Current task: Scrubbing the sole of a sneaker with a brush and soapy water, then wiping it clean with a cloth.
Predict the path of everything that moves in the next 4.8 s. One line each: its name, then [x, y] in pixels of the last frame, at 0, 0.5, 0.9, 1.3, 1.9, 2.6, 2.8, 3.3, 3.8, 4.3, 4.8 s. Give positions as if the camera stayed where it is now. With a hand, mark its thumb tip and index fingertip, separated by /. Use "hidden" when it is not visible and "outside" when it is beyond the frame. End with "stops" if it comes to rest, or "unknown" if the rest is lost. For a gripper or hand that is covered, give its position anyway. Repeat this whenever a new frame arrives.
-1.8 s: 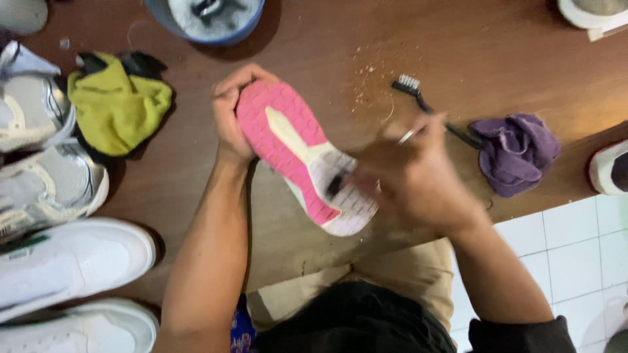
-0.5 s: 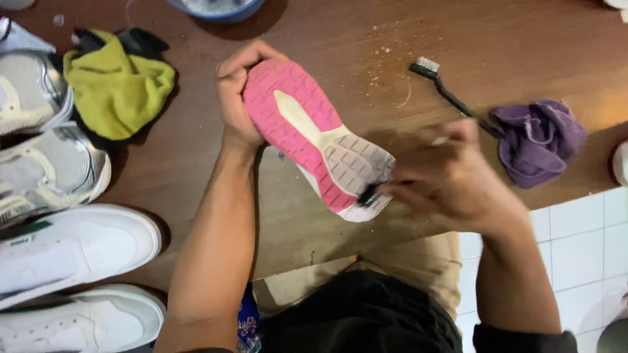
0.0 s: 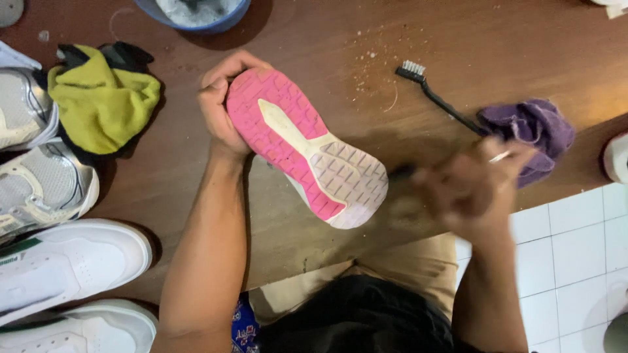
black brush with black bristles: [427, 171] [397, 196] [424, 193] [397, 204] [403, 198] [400, 182] [430, 152] [372, 204] [365, 127] [376, 107] [577, 53]
left hand: [224, 82]/[271, 80] [226, 83]/[268, 81] [222, 83]/[269, 81] [226, 84]/[269, 82] [227, 84]/[271, 80] [225, 87]/[272, 79] [229, 86]/[275, 81] [233, 89]/[272, 85] [236, 91]/[274, 82] [239, 81]/[276, 83] [241, 75]/[281, 75]
right hand: [412, 179]/[429, 186] [384, 210]/[394, 203] [405, 193]/[424, 204] [391, 204]/[402, 209] [390, 197]/[410, 200] [386, 194]/[398, 190] [399, 167]/[415, 163] [383, 204]/[373, 197] [364, 142]/[365, 122] [378, 110]/[382, 93] [581, 70]/[570, 61]

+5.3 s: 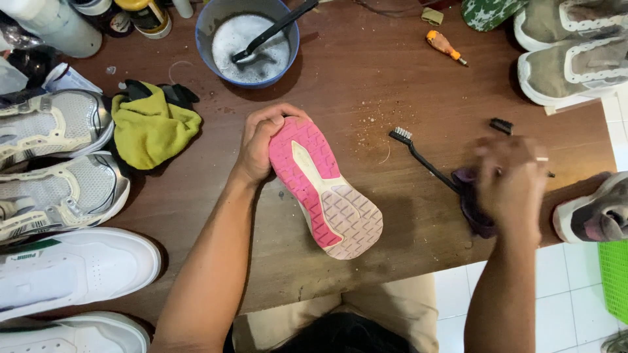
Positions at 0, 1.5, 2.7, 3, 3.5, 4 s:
sneaker with pink and white sole: [322, 187] [319, 187] [339, 174] stops
black brush with white bristles: [423, 161] [257, 30] [382, 144] [377, 153] [392, 146] [400, 135]
left hand: [283, 123]/[307, 126] [299, 137]/[313, 120] [283, 135]/[308, 122] [280, 142]/[303, 126] [282, 152]/[303, 130] [281, 153]/[302, 131]
right hand: [484, 153]/[483, 145] [270, 21]/[273, 13] [359, 133]/[380, 148] [359, 133]/[379, 150] [369, 133]/[388, 154] [372, 128]/[394, 148]

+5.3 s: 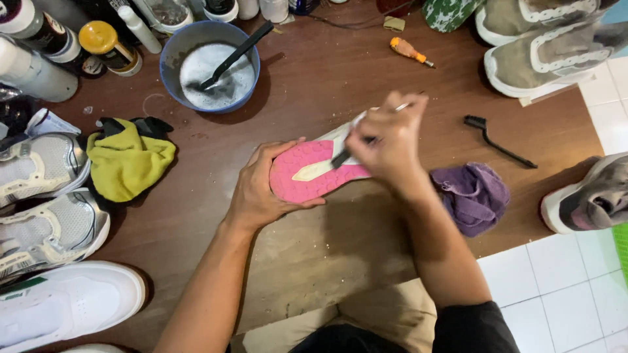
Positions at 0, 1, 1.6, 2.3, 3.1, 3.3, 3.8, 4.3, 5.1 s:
sneaker with pink and white sole: [334, 162] [336, 141] [336, 141] [337, 141] [335, 141] [333, 140] [334, 144] [334, 140] [339, 144]
black brush with white bristles: [368, 141] [347, 160] [373, 139] [368, 141] [367, 136] [346, 159] [367, 136] [358, 142] [352, 168]
left hand: [327, 201]/[295, 142] [335, 207]/[312, 141] [340, 220]/[316, 137] [337, 211]/[317, 143] [333, 212]/[311, 144] [336, 214]/[313, 143] [336, 212]/[313, 142] [336, 213]/[313, 143] [335, 201]/[314, 146]
right hand: [351, 123]/[369, 143] [330, 143]/[347, 155] [352, 133]/[364, 148] [344, 134]/[360, 149] [348, 125]/[366, 145] [333, 140]/[348, 155] [340, 126]/[359, 144] [338, 133]/[357, 150] [351, 141]/[359, 160]

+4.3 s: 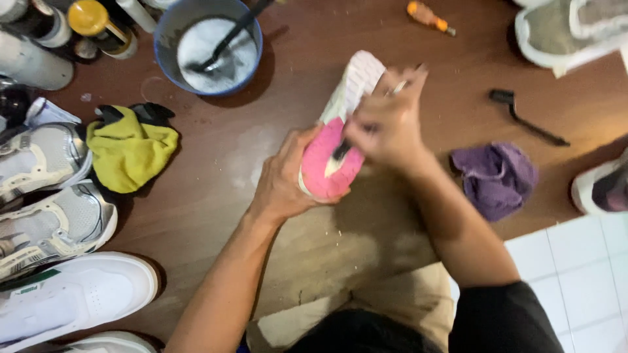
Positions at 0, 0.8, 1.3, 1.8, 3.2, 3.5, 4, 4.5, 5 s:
black brush with white bristles: [370, 128] [363, 156] [396, 118] [374, 141] [381, 125] [379, 122] [369, 149] [362, 147] [374, 133]
left hand: [346, 205]/[321, 130] [346, 191]/[322, 133] [349, 207]/[327, 136] [347, 202]/[325, 133] [342, 205]/[320, 132] [339, 207]/[320, 133] [343, 196]/[325, 137] [344, 207]/[322, 131] [347, 207]/[323, 129]
right hand: [348, 119]/[369, 137] [362, 127]/[371, 148] [369, 113]/[383, 129] [357, 124]/[370, 142] [361, 117]/[378, 139] [363, 118]/[373, 137] [354, 131]/[366, 151] [357, 122]/[369, 139] [354, 126]/[368, 145]

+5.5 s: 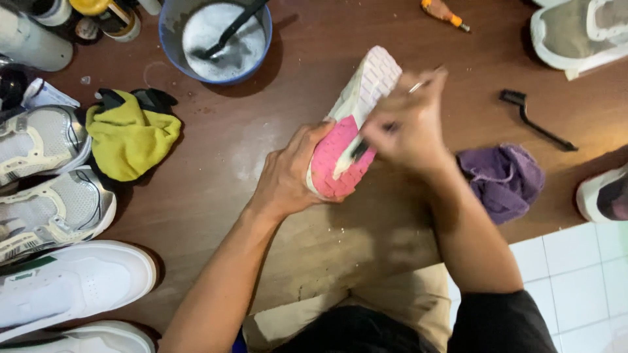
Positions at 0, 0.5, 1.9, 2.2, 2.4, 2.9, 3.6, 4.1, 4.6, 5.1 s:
black brush with white bristles: [389, 127] [499, 112] outside [450, 169] [386, 157] [378, 180] [380, 189] [378, 189] [429, 178] [407, 174]
purple cloth: [501, 180] [501, 180] [622, 258] [406, 192] [394, 207] [386, 210] [393, 216] [394, 212] [397, 189] [390, 198]
right hand: [373, 118]/[375, 133] [495, 70]/[480, 113] outside [450, 144]/[441, 134] [374, 121]/[371, 118] [365, 147]/[363, 130] [361, 151]/[358, 147] [353, 164]/[352, 166] [391, 124]/[392, 117] [383, 141]/[375, 132]

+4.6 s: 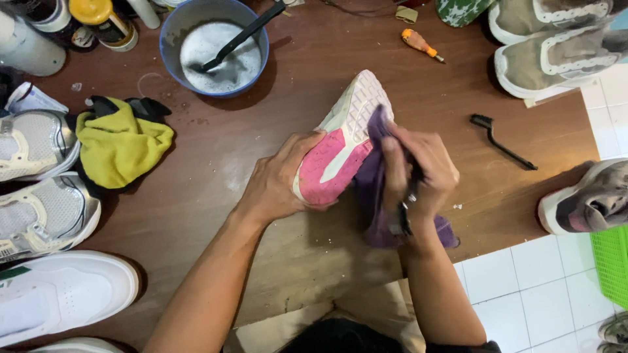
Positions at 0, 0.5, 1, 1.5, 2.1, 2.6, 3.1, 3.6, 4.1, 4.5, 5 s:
black brush with white bristles: [412, 186] [392, 184] [382, 193] [365, 164] [385, 166] [413, 161] [392, 186] [387, 196] [421, 135] [387, 147] [403, 136]
purple cloth: [385, 196] [377, 205] [376, 210] [391, 209] [385, 206] [395, 205] [390, 205] [395, 212] [379, 209] stops
left hand: [336, 211]/[324, 136] [335, 211]/[324, 135] [336, 211]/[323, 133] [337, 212]/[327, 137] [335, 213]/[327, 135] [338, 211]/[327, 136] [341, 216]/[336, 142] [341, 213]/[334, 142] stops
right hand: [378, 137]/[379, 131] [371, 153]/[363, 145] [366, 161]/[356, 152] [364, 131]/[360, 111] [381, 133]/[367, 123] [406, 133]/[394, 124] [384, 153]/[374, 154] [370, 171]/[362, 170] [401, 150]/[416, 139] [373, 127]/[387, 150] [388, 119]/[397, 143]

